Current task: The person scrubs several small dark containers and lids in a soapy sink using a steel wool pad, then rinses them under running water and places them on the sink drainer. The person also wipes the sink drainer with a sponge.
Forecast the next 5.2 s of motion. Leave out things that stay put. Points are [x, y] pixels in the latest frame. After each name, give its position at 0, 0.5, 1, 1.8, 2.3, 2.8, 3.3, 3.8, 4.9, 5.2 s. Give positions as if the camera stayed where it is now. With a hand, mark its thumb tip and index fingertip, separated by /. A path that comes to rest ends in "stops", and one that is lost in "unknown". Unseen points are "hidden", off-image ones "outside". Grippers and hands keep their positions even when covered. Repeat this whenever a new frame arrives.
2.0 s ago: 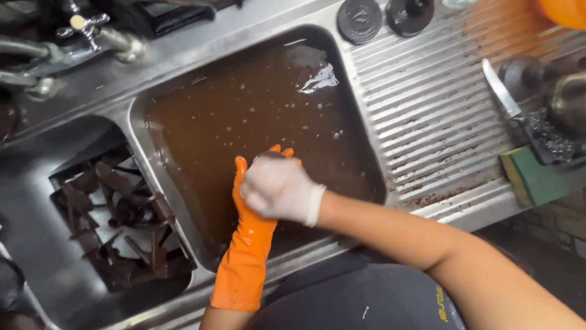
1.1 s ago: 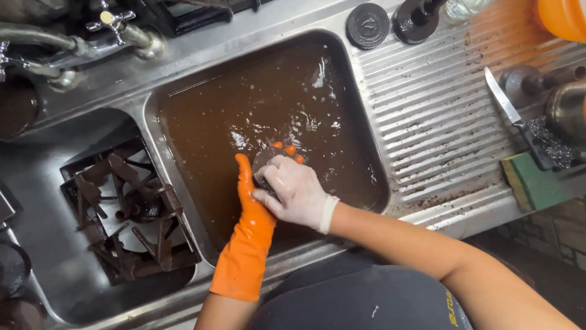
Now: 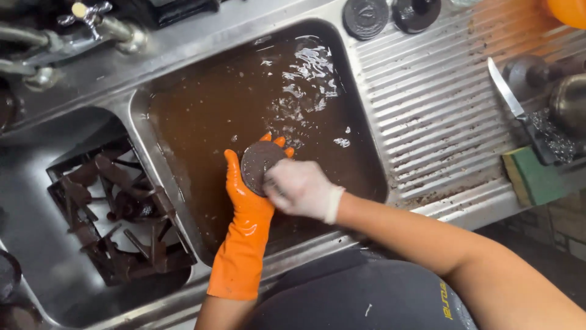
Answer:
large round dark burner cap: [262, 167] [270, 184] [269, 184] [261, 182] [262, 184] [254, 180] [273, 182] [275, 172] [270, 179] [274, 178]
steel wool pad: [268, 179] [319, 138] [275, 166] [257, 158] [262, 156] [300, 177] [289, 166] [298, 133] [285, 153] [295, 136]
left hand: [226, 150]/[266, 134] [281, 207]/[268, 149] [286, 186]/[275, 152] [277, 207]/[272, 169] [276, 206]/[268, 169] [215, 202]/[246, 136] [265, 175]/[267, 140] [297, 200]/[274, 149] [280, 185]/[275, 154] [281, 207]/[277, 156]
right hand: [268, 189]/[271, 181] [325, 149]/[323, 138] [262, 170]/[267, 159] [259, 158]/[252, 154] [265, 152]/[260, 154] [298, 150]/[293, 159] [281, 140]/[282, 150] [289, 134]/[287, 125] [278, 156]/[283, 156] [289, 137]/[292, 134]

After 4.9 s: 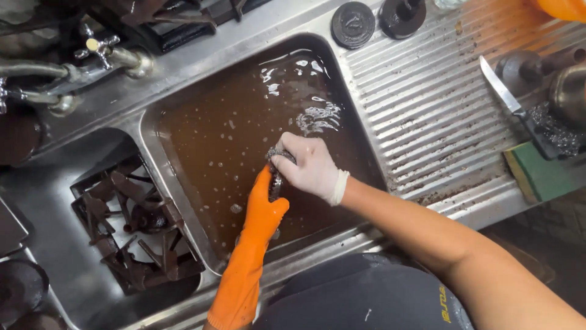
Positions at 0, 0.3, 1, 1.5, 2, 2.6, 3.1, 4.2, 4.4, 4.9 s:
large round dark burner cap: [275, 183] [274, 181] [248, 176] [267, 188] [264, 181] [250, 180] [238, 183] [257, 176] [262, 176] [277, 186]
steel wool pad: [281, 156] [291, 139] [291, 135] [263, 159] [273, 154] [260, 179] [300, 155] [335, 167] [322, 172] [319, 180]
left hand: [284, 189]/[278, 159] [282, 208]/[277, 160] [214, 172]/[235, 143] [236, 165]/[259, 148] [231, 169]/[256, 147] [219, 169]/[244, 145] [201, 180]/[221, 149] [231, 162]/[248, 144] [220, 162]/[252, 144] [241, 175]/[261, 152]
right hand: [275, 159]/[280, 158] [286, 140]/[289, 138] [283, 141]/[291, 121] [258, 160]/[263, 155] [271, 159]/[278, 157] [258, 184]/[262, 179] [294, 131]/[296, 137] [330, 147]/[323, 148] [322, 150]/[318, 156] [301, 187]/[300, 162]

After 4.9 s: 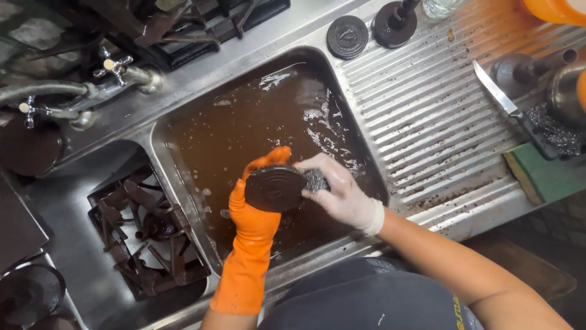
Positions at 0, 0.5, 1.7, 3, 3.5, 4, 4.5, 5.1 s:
large round dark burner cap: [276, 188] [285, 193] [282, 197] [264, 195] [265, 192] [265, 196] [261, 195] [268, 194]
steel wool pad: [315, 181] [326, 150] [309, 165] [304, 170] [302, 182] [322, 186] [322, 185] [273, 199]
left hand: [241, 178]/[260, 156] [299, 210]/[289, 168] [291, 204]/[282, 186] [268, 194]/[263, 192] [234, 176]/[241, 150] [215, 181]/[257, 151] [213, 181]/[254, 149] [236, 170]/[269, 146]
right hand: [298, 188]/[296, 164] [313, 164]/[307, 136] [306, 143]/[303, 152] [279, 177]/[284, 183] [281, 189]/[276, 189] [319, 149]/[287, 169] [325, 154]/[292, 165] [277, 203]/[280, 202]

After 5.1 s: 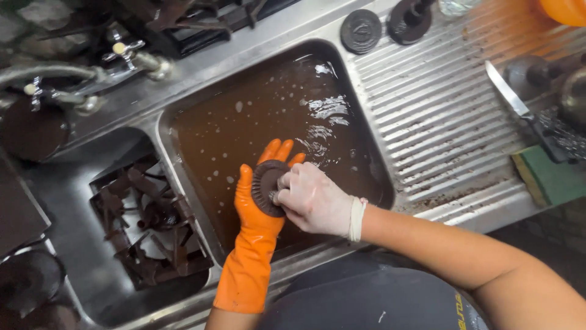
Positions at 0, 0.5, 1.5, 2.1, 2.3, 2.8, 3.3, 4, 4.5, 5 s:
large round dark burner cap: [271, 188] [315, 156] [413, 83] stops
steel wool pad: [277, 192] [391, 166] [478, 169] [478, 150] [476, 149] [470, 153] [472, 152] [472, 154] [495, 156] [495, 163]
blue sink plug: hidden hidden hidden hidden hidden hidden hidden hidden [315, 136] [429, 138]
left hand: [240, 162]/[274, 139] [274, 165]/[247, 151] [425, 84]/[426, 51] [266, 166]/[250, 159] [273, 198]/[263, 187] [326, 208]/[324, 190] [295, 145]/[290, 133] [289, 193]/[285, 178] [318, 146]/[324, 126] [411, 143]/[430, 120]
right hand: [281, 197]/[284, 196] [384, 168]/[388, 162] [472, 173]/[476, 170] [468, 174]/[484, 142] [468, 175]/[482, 142] [462, 176]/[476, 144] [464, 170]/[477, 139] [466, 170]/[476, 140] [488, 171]/[504, 146] [483, 173]/[504, 147]

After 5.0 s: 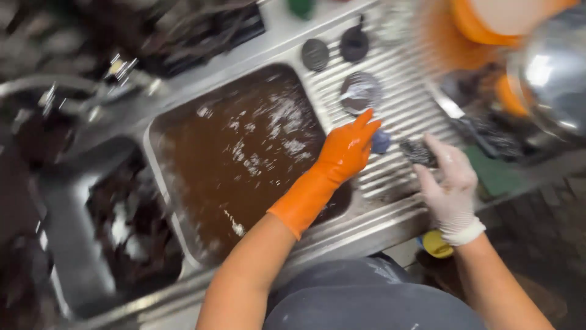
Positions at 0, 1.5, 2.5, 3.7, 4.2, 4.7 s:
steel wool pad: [418, 152] [219, 152] [282, 237] [307, 225] [369, 177] [429, 131]
blue sink plug: [379, 141] hidden [380, 150] [380, 150] [387, 144] [343, 147]
left hand: [361, 144]/[375, 123] [238, 196]/[239, 186] [225, 246]/[222, 227] [226, 260]/[226, 241] [369, 165]/[388, 153] [346, 156]/[346, 142]
right hand: [412, 163]/[422, 137] [263, 135]/[264, 132] [308, 231]/[320, 228] [338, 203]/[331, 192] [358, 197]/[359, 193] [398, 149]/[401, 138]

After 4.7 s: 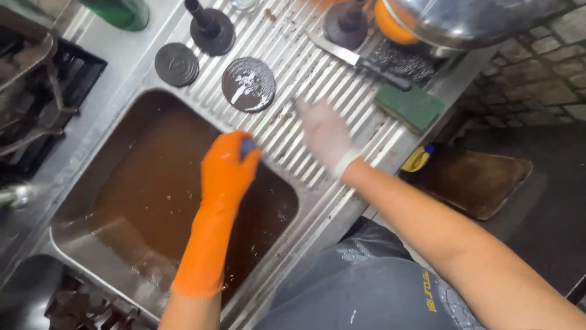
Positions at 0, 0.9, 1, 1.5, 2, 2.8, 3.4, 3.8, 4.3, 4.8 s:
steel wool pad: [300, 106] [230, 246] [248, 199] [240, 175] [226, 174] [291, 93] [316, 105] [334, 112] stops
blue sink plug: [247, 147] [178, 263] [168, 274] [178, 250] [183, 261] hidden hidden hidden [272, 150] [272, 150]
left hand: [255, 153]/[247, 139] [191, 255]/[178, 240] [179, 268]/[167, 253] [186, 242]/[172, 227] [183, 254]/[178, 242] [307, 138]/[304, 119] outside outside [23, 242]/[43, 241] [79, 201]/[91, 187]
right hand: [301, 120]/[300, 107] [238, 255]/[241, 245] [252, 219]/[254, 209] [248, 188]/[244, 174] [240, 187]/[235, 190] [255, 130]/[247, 99] outside [14, 248]/[18, 254] [10, 248]/[24, 249] [134, 140]/[130, 123]

